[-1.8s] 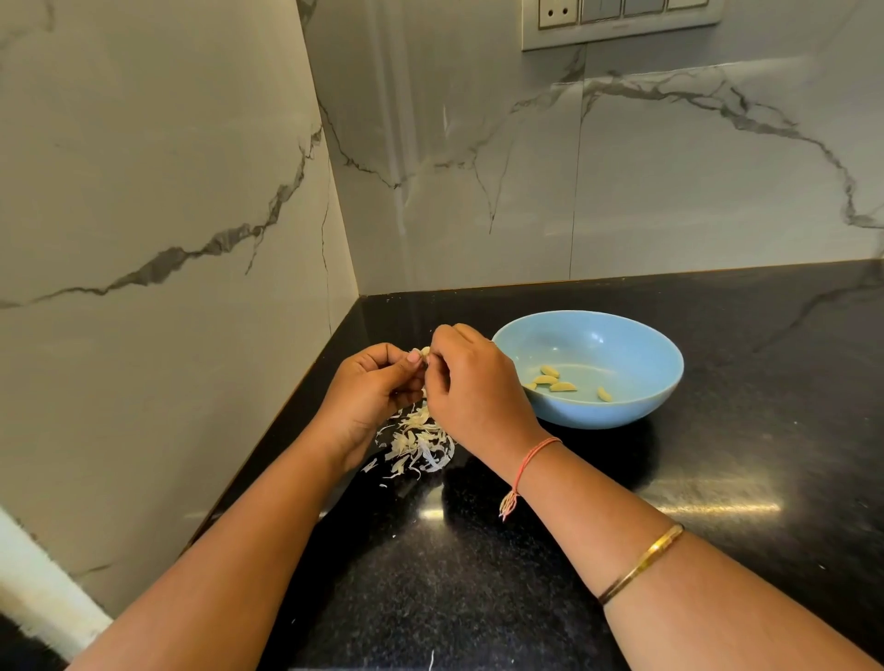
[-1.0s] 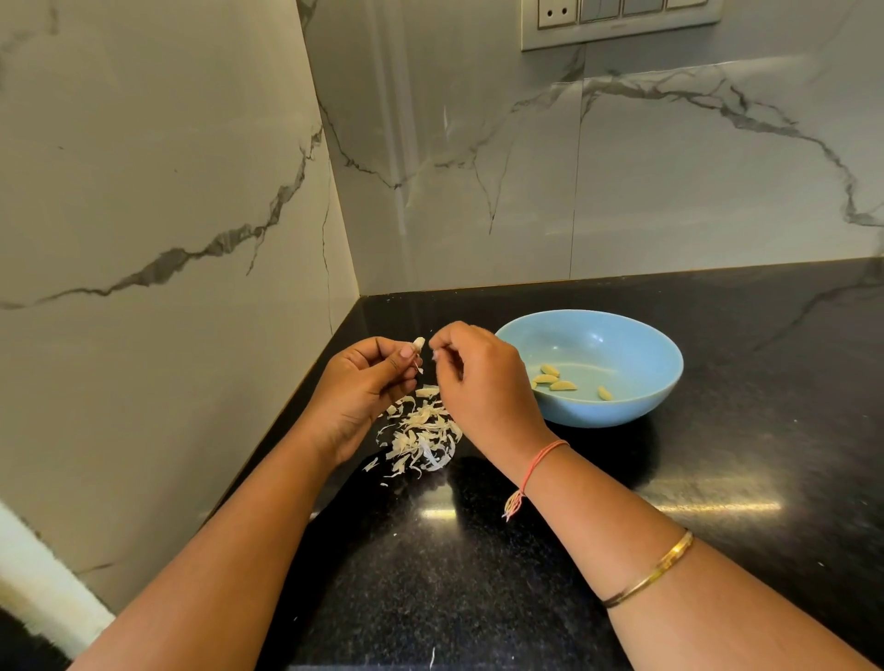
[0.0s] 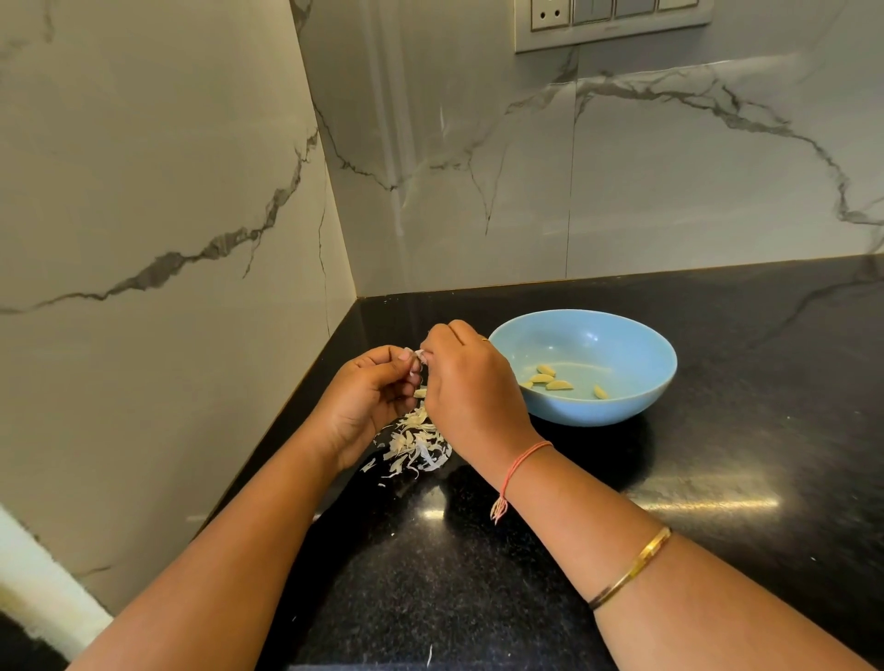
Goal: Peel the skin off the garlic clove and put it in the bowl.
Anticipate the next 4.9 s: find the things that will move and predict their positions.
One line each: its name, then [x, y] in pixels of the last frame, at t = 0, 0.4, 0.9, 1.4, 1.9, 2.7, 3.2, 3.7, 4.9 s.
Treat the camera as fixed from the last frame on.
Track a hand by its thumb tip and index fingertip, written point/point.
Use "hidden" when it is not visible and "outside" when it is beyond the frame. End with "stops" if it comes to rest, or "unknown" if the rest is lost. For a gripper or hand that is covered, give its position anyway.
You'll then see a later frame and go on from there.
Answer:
small garlic clove: [418, 356] [416, 352] [415, 361] [422, 347] [422, 347] [420, 348] [416, 352] [427, 348] [407, 338]
left hand: [412, 355]/[420, 368] [406, 333]/[419, 366] [407, 341]/[417, 376] [399, 346]/[408, 336] [414, 346]/[424, 339] [408, 351]/[418, 345] [408, 349]/[415, 344] [422, 355]/[427, 347] [402, 343]/[404, 338]
right hand: [427, 371]/[429, 361] [423, 341]/[421, 347] [420, 364]/[421, 363] [435, 342]/[424, 337] [429, 335]/[426, 339] [431, 340]/[419, 356] [421, 350]/[420, 344] [436, 342]/[430, 322] [412, 332]/[408, 334]

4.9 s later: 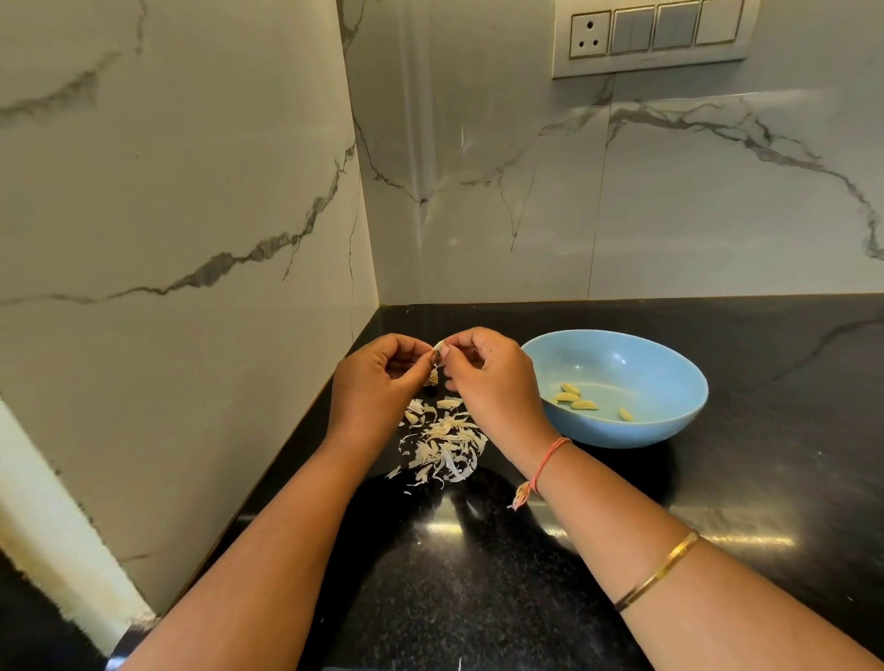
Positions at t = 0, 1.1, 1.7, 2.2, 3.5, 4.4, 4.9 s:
left hand: [434, 353]/[437, 349] [439, 358]/[444, 358] [439, 357]/[447, 362] [442, 364]/[446, 370] stops
right hand: [444, 343]/[439, 345] [448, 343]/[439, 348] [444, 341]/[439, 344] [450, 348]/[437, 352] [456, 349]/[434, 354] [441, 358]/[435, 366] [451, 346]/[441, 366]

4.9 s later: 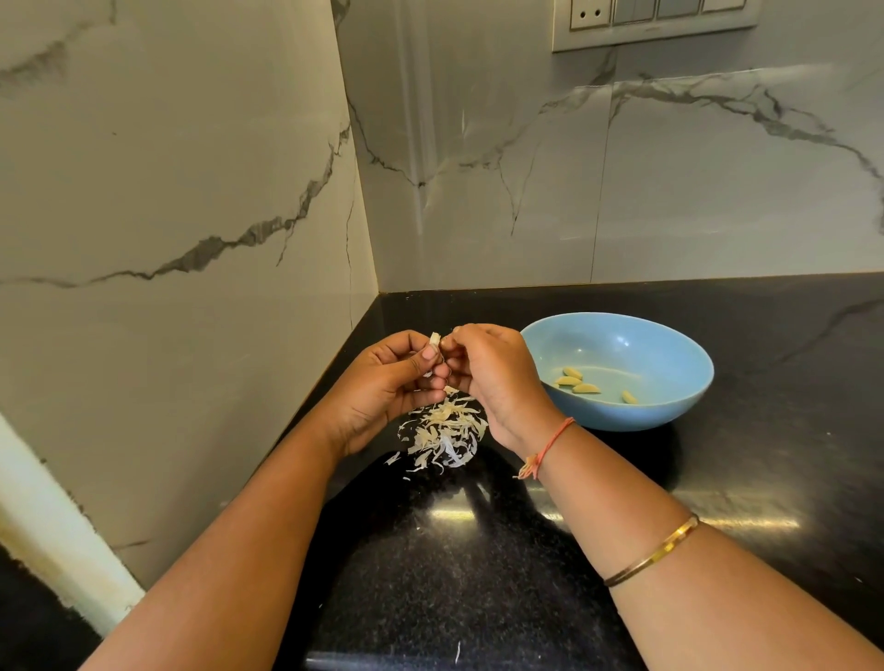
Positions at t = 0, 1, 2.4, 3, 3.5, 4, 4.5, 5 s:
right hand: [449, 330]/[439, 350] [447, 336]/[437, 338] [436, 337]/[436, 336] [446, 327]/[439, 318] [442, 331]/[438, 337] [441, 330]/[443, 336] [442, 332]/[432, 338] [444, 333]/[442, 337]

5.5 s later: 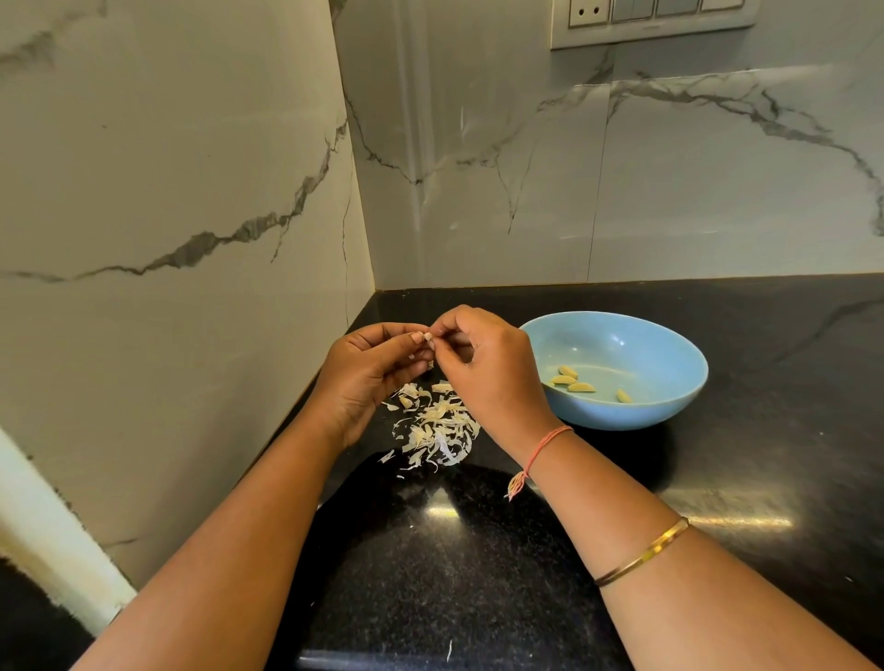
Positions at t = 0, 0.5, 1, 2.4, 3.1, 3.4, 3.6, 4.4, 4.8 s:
left hand: [421, 337]/[428, 329] [419, 337]/[428, 333] [421, 338]/[427, 338] [425, 342]/[431, 346] [428, 334]/[434, 337] [421, 341]/[429, 340] [420, 339]/[427, 336] [421, 340]/[431, 341] [399, 330]/[412, 330]

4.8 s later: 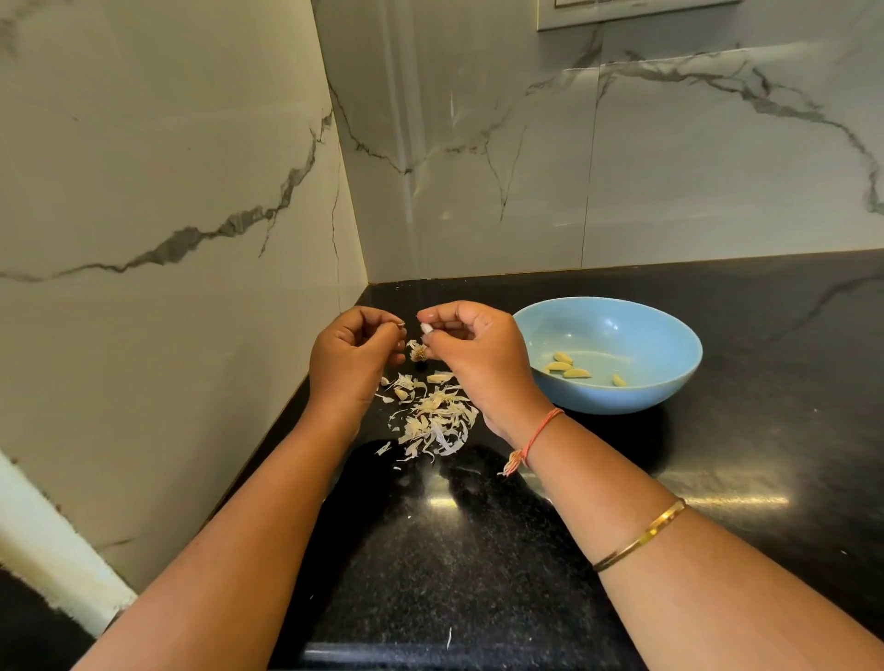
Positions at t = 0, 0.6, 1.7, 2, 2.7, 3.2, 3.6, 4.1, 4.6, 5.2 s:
left hand: [391, 322]/[404, 321] [411, 328]/[424, 321] [417, 329]/[426, 329] [416, 329]/[425, 328] [414, 327]/[423, 328] [415, 326]/[427, 331] [409, 335]/[414, 323] [410, 321]/[416, 316] stops
right hand: [428, 333]/[418, 313] [430, 328]/[426, 302] [428, 323]/[422, 304] [426, 323]/[425, 310] [431, 323]/[421, 305] [429, 325]/[416, 316] [432, 313]/[425, 307] [429, 320]/[420, 318] stops

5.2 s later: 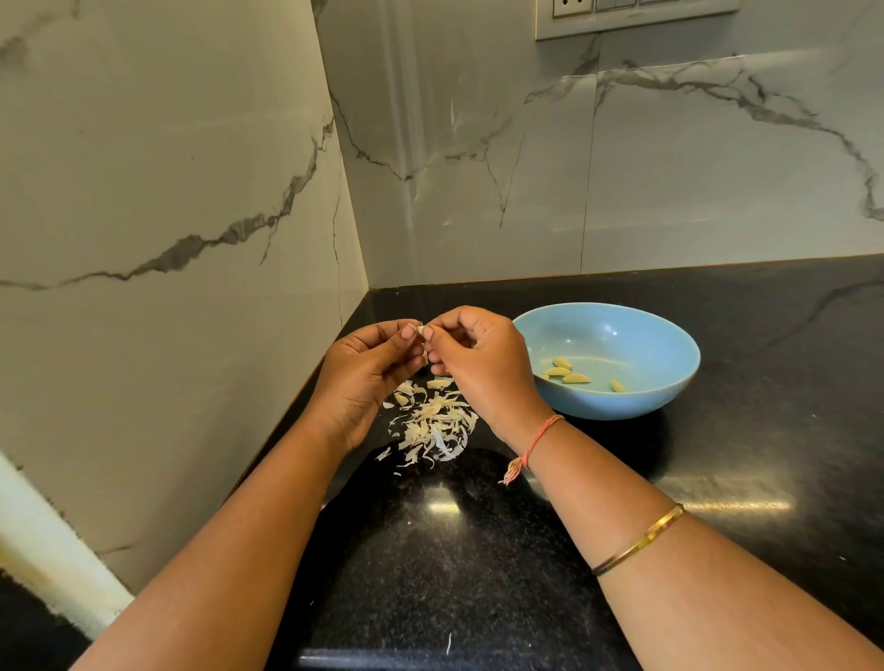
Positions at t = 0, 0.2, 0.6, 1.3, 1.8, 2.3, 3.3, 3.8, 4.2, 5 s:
left hand: [411, 331]/[422, 322] [398, 324]/[413, 326] [420, 332]/[425, 341] [401, 326]/[409, 343] [415, 327]/[423, 354] [411, 330]/[420, 359] [416, 330]/[423, 322] [424, 336]/[421, 312] [420, 335]/[412, 318] [414, 336]/[401, 325]
right hand: [426, 326]/[423, 330] [429, 326]/[423, 328] [427, 327]/[428, 335] [429, 328]/[426, 331] [425, 337]/[424, 345] [421, 345]/[427, 352] [431, 327]/[427, 325] [432, 329]/[430, 323] [426, 335]/[415, 323] [424, 339]/[416, 321]

